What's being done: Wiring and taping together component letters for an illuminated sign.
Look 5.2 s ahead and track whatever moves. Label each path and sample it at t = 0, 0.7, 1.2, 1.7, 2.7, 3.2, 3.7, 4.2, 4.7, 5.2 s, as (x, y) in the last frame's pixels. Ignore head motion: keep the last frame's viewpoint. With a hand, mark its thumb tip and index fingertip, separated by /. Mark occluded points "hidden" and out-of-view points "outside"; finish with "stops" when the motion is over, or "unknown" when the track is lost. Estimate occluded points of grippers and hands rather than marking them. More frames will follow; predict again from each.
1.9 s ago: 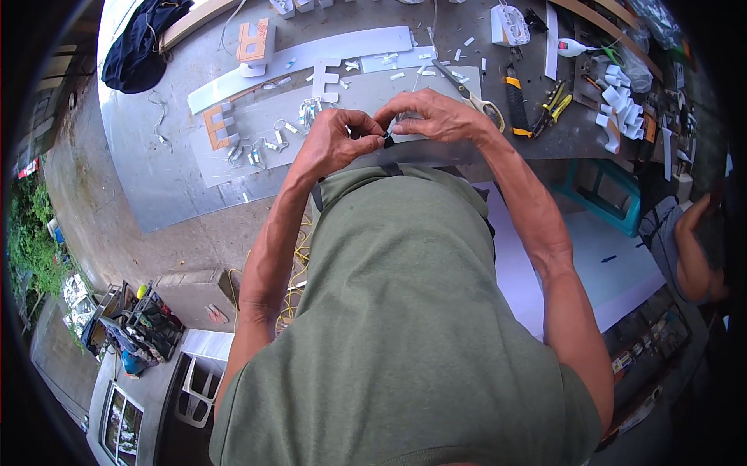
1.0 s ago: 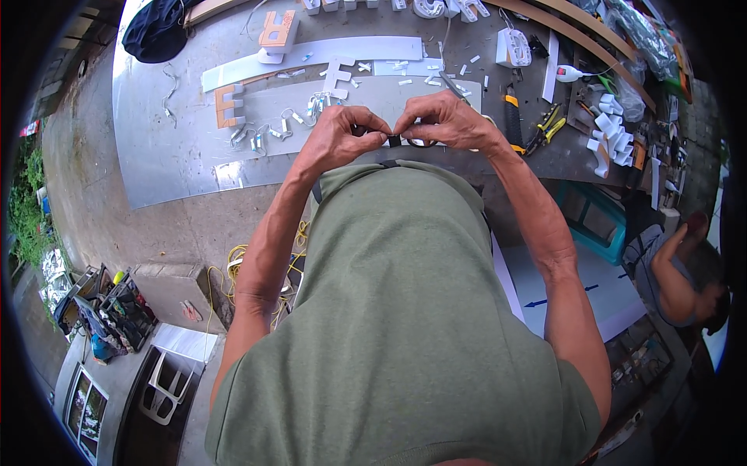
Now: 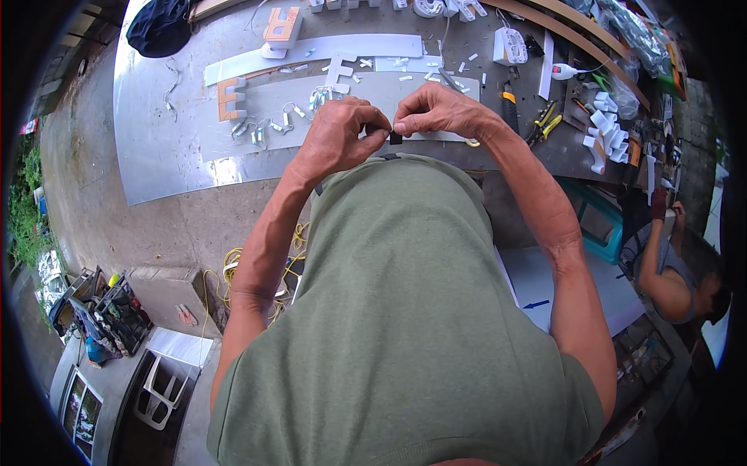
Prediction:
small piece of black tape: (396, 137) (394, 130) (396, 130) (395, 130) (394, 120) (396, 121) (397, 126) (403, 128) (401, 134) (399, 135)
left hand: (381, 134)/(386, 126) (386, 129)/(382, 129) (385, 125)/(384, 129) (388, 137)/(388, 131) (388, 124)/(390, 131) (391, 132)/(387, 129) (393, 135)/(392, 122) (398, 134)/(397, 122) (392, 134)/(394, 134) (384, 132)/(391, 133)
right hand: (397, 131)/(401, 135) (401, 123)/(397, 122) (405, 136)/(392, 120) (403, 136)/(398, 125) (403, 135)/(404, 118) (408, 133)/(404, 122) (407, 131)/(410, 126) (410, 130)/(414, 122) (409, 138)/(405, 121) (410, 134)/(402, 124)

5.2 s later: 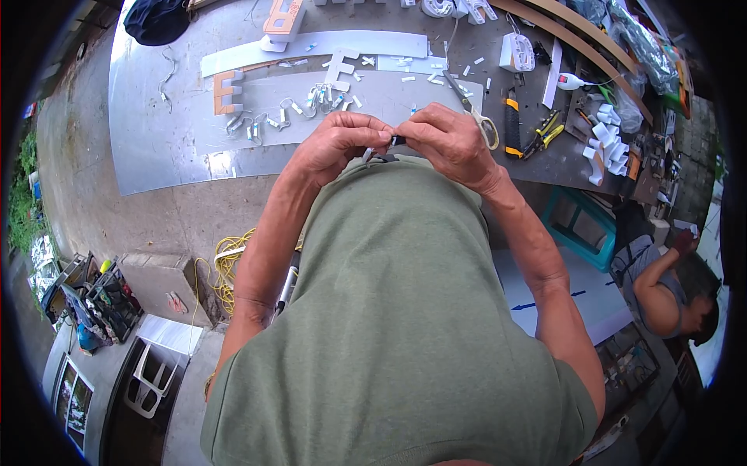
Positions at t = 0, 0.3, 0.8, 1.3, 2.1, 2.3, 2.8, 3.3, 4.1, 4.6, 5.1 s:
small piece of black tape: (398, 140) (396, 140) (402, 136) (407, 138) (401, 125) (403, 128) (408, 133) (404, 138) stops
white wire with LED modules: (385, 142) (386, 142) (393, 138) (401, 140) (392, 133) (394, 134) (401, 136) (394, 141) stops
left hand: (383, 136)/(390, 137) (383, 141)/(390, 136) (387, 143)/(397, 132) (401, 144)/(399, 141) (392, 135)/(386, 101) (395, 140)/(393, 96) (402, 142)/(404, 128) (393, 138)/(396, 140) (398, 146)/(395, 139) (407, 152)/(403, 135) (400, 144)/(397, 138)
right hand: (410, 139)/(402, 129) (409, 143)/(403, 130) (409, 142)/(410, 135) (412, 147)/(418, 140) (414, 135)/(408, 124) (413, 135)/(409, 127) (416, 137)/(421, 131) (412, 149)/(408, 131) (412, 145)/(410, 136) stops

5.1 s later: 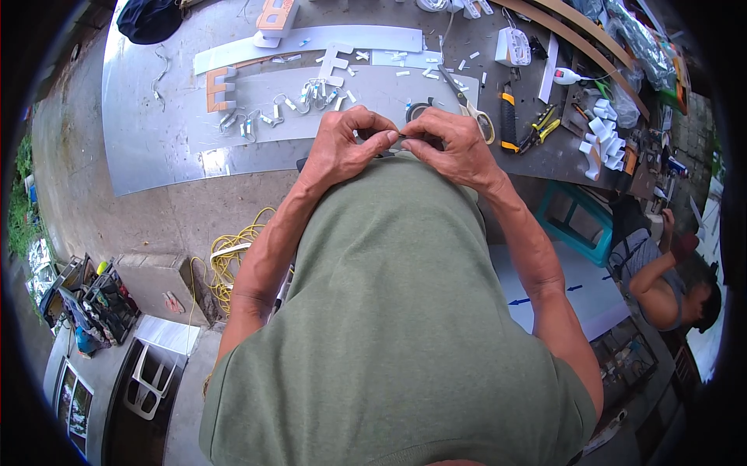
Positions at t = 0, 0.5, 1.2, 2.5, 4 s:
black electrical tape roll: (418, 112) (418, 112) (418, 112) (400, 148) (397, 157)
small piece of black tape: (402, 136) (400, 129) (370, 83) hidden hidden
white wire with LED modules: (394, 137) (393, 129) (366, 88) (356, 80) (356, 80)
left hand: (396, 139)/(392, 133) (397, 131)/(394, 124) (365, 83)/(365, 68) (406, 166)/(406, 134) (422, 155)/(430, 121)
right hand: (409, 145)/(409, 135) (406, 133)/(414, 126) (454, 98)/(451, 94) (436, 147)/(439, 141) (440, 109)/(429, 100)

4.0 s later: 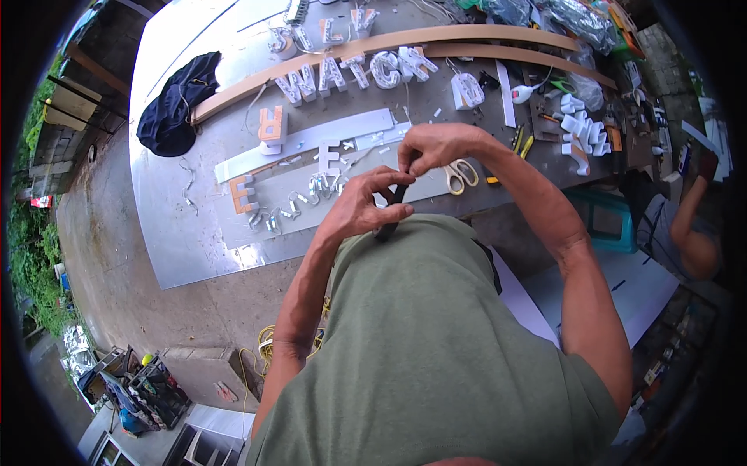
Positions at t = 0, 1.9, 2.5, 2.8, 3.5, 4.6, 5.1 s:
black electrical tape roll: (389, 223) (388, 232) (385, 235) (388, 199) (403, 178) stops
cream-handled scissors: (454, 170) (446, 214) (450, 221) (459, 173) (437, 151) stops
small piece of black tape: hidden (407, 182) (406, 182) (385, 155) (411, 157) (379, 156) (369, 143)
left hand: (410, 215)/(411, 186) (406, 232)/(396, 159) (402, 238)/(392, 163) (409, 214)/(381, 144) (402, 165)/(402, 144) (358, 167)/(353, 162) (364, 172)/(360, 166)
right hand: (418, 173)/(409, 168) (463, 239)/(452, 224) (467, 242)/(455, 225) (468, 202)/(465, 187) (429, 168)/(431, 151) (385, 160)/(382, 158) (376, 149)/(373, 147)

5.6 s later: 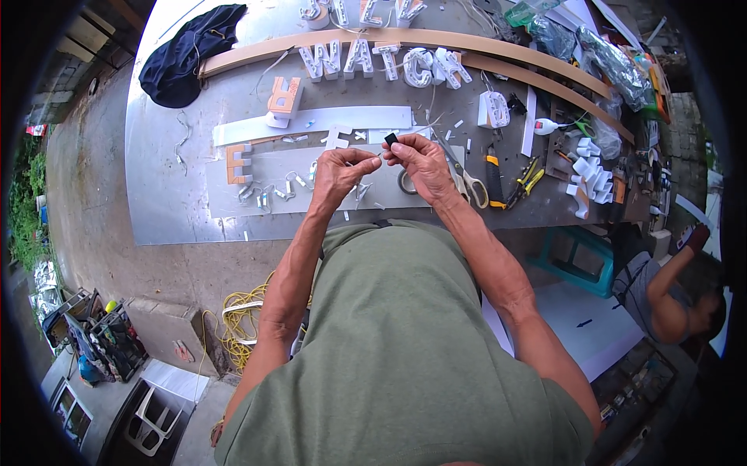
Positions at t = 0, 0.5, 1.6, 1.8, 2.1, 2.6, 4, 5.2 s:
small piece of black tape: (391, 139) (402, 138) (389, 167) (387, 168) (386, 168) (385, 168) (386, 169) (382, 174)
white wire with LED modules: (377, 156) (385, 152) (379, 167) (379, 169) (379, 169) (378, 171) (379, 170) (373, 172)
left hand: (378, 163)/(374, 159) (384, 160)/(380, 158) (381, 174)/(378, 167) (381, 175)/(378, 169) (380, 175)/(377, 170) (379, 177)/(378, 171) (379, 178)/(382, 172) (374, 174)/(371, 172)
right hand: (397, 147)/(392, 142) (407, 150)/(402, 142) (395, 171)/(390, 169) (391, 171)/(388, 169) (390, 172)/(387, 169) (390, 173)/(388, 169) (390, 167)/(390, 169) (397, 171)/(397, 177)

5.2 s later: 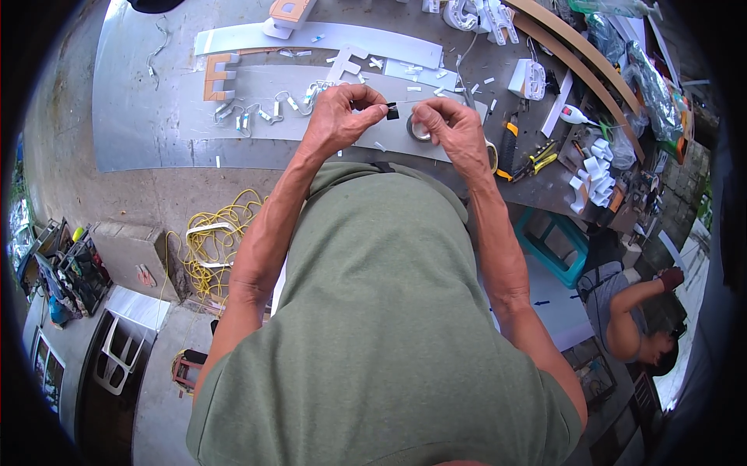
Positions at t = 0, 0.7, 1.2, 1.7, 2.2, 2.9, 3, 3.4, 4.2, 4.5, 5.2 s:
small piece of black tape: (392, 112) (394, 118) (392, 118) (398, 119) (399, 131) (403, 139) (400, 137) (405, 136) (403, 138) (408, 137) (401, 123)
white wire with LED modules: (385, 108) (387, 113) (387, 114) (393, 117) (393, 126) (399, 132) (400, 130) (399, 127) (397, 139) (399, 142) (394, 134)
left hand: (384, 109)/(379, 107) (386, 121)/(383, 111) (388, 121)/(385, 115) (388, 120)/(389, 113) (391, 130)/(392, 122) (403, 139)/(398, 133) (398, 136)/(397, 133) (396, 133)/(397, 130) (394, 146)/(396, 140) (395, 150)/(398, 141) (393, 133)/(391, 134)
right hand: (412, 113)/(408, 118) (402, 117)/(395, 109) (403, 119)/(396, 112) (400, 111)/(400, 114) (402, 128)/(406, 131) (411, 135)/(415, 130) (415, 133)/(415, 125) (414, 137)/(407, 123) (411, 147)/(410, 137) (410, 148)/(413, 143) (409, 142)/(412, 132)

